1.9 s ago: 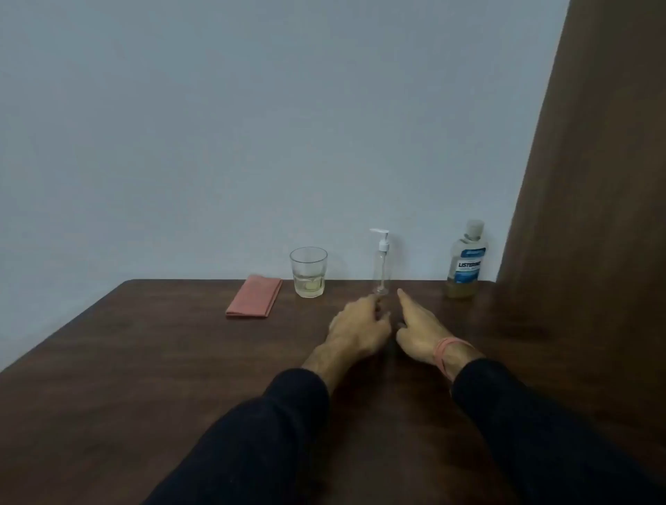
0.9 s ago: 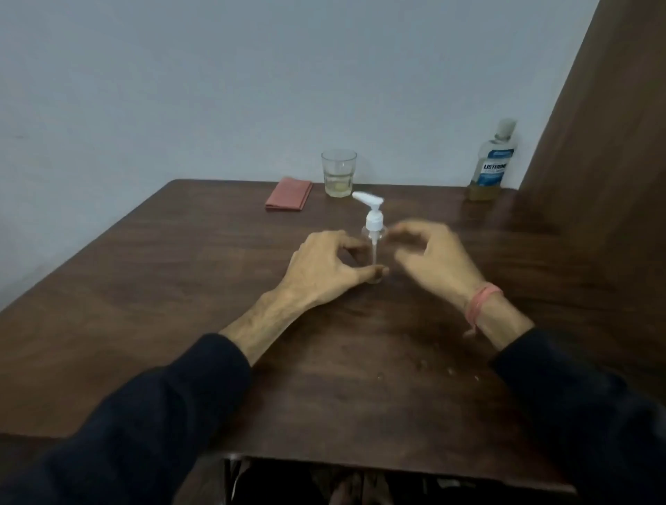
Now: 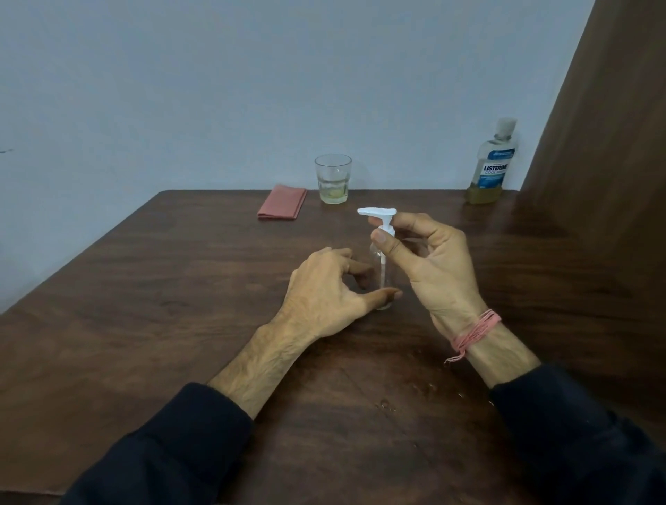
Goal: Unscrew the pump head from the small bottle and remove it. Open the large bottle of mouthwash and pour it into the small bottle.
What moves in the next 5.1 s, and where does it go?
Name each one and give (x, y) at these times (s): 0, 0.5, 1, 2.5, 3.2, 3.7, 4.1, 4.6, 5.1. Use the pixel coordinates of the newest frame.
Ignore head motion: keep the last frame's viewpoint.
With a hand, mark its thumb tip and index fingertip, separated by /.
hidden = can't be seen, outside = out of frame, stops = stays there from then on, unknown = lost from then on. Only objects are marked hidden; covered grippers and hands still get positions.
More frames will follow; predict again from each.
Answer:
small clear bottle: (383, 273) (380, 272) (384, 273) (358, 256) stops
white pump head with tube: (386, 232) (385, 233) (387, 234) (432, 253) (433, 263) (419, 262) stops
Listerine mouthwash bottle: (492, 168) (492, 168) (492, 168) (492, 168) (492, 168) (492, 168) (492, 168) (490, 171) (515, 243)
translucent white mouthwash cap: (506, 127) (506, 127) (506, 127) (506, 127) (506, 127) (506, 127) (506, 127) (503, 131) (542, 185)
left hand: (399, 287)/(373, 289) (399, 288)/(370, 286) (398, 288)/(372, 285) (370, 283)/(351, 267) (370, 286)/(350, 267) (370, 245)/(339, 230) (515, 203)/(500, 181) (498, 183)/(480, 170) (517, 257)/(499, 230)
right hand: (378, 237)/(381, 219) (375, 245)/(391, 201) (373, 247)/(385, 210) (432, 247)/(432, 248) (430, 257)/(437, 250) (476, 236)/(478, 228) (525, 198)/(525, 185) (502, 185)/(497, 170) (596, 191)/(566, 195)

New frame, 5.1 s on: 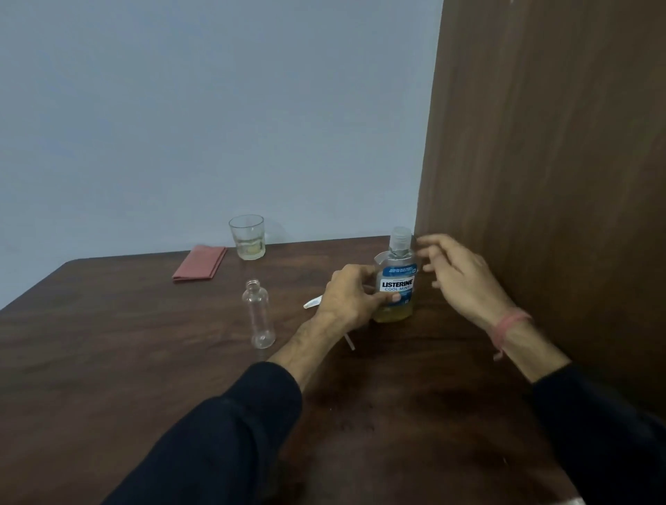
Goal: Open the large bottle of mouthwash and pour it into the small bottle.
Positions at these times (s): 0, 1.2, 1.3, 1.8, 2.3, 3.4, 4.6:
Listerine mouthwash bottle: (395, 284) (397, 303) (390, 309) (399, 301) (392, 302) (318, 275) (323, 266)
translucent white mouthwash cap: (401, 238) (434, 228) (451, 279) (434, 337) (413, 341) stops
left hand: (395, 296)/(383, 274) (396, 324)/(381, 292) (382, 339)/(356, 293) (275, 312)/(244, 285) (269, 309)/(256, 281) (270, 311)/(250, 289) (270, 312)/(251, 290)
right hand: (430, 243)/(415, 246) (424, 247)/(420, 224) (426, 284)/(445, 274) (415, 347)/(439, 312) (376, 274)/(390, 249) (278, 285)/(270, 262) (278, 283)/(267, 260)

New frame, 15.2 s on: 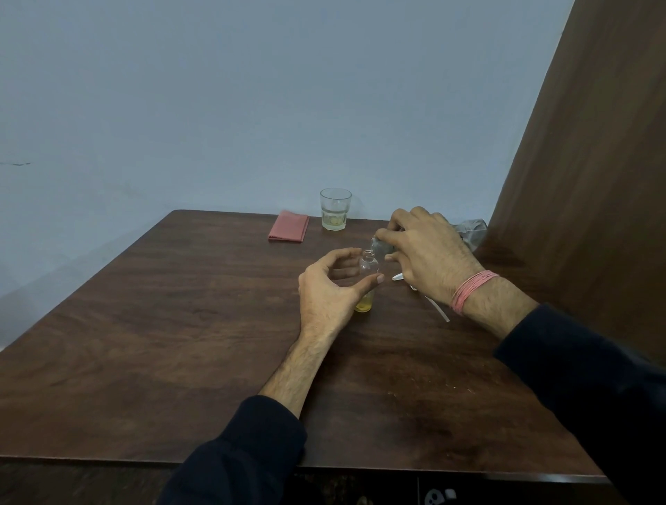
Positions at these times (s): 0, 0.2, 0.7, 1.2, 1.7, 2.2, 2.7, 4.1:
left hand: (384, 276)/(360, 253) (383, 277)/(360, 257) (383, 278)/(358, 261) (384, 278)/(359, 262) (384, 279)/(359, 263) (383, 284)/(361, 264) (381, 292)/(361, 266) (380, 291)/(358, 269)

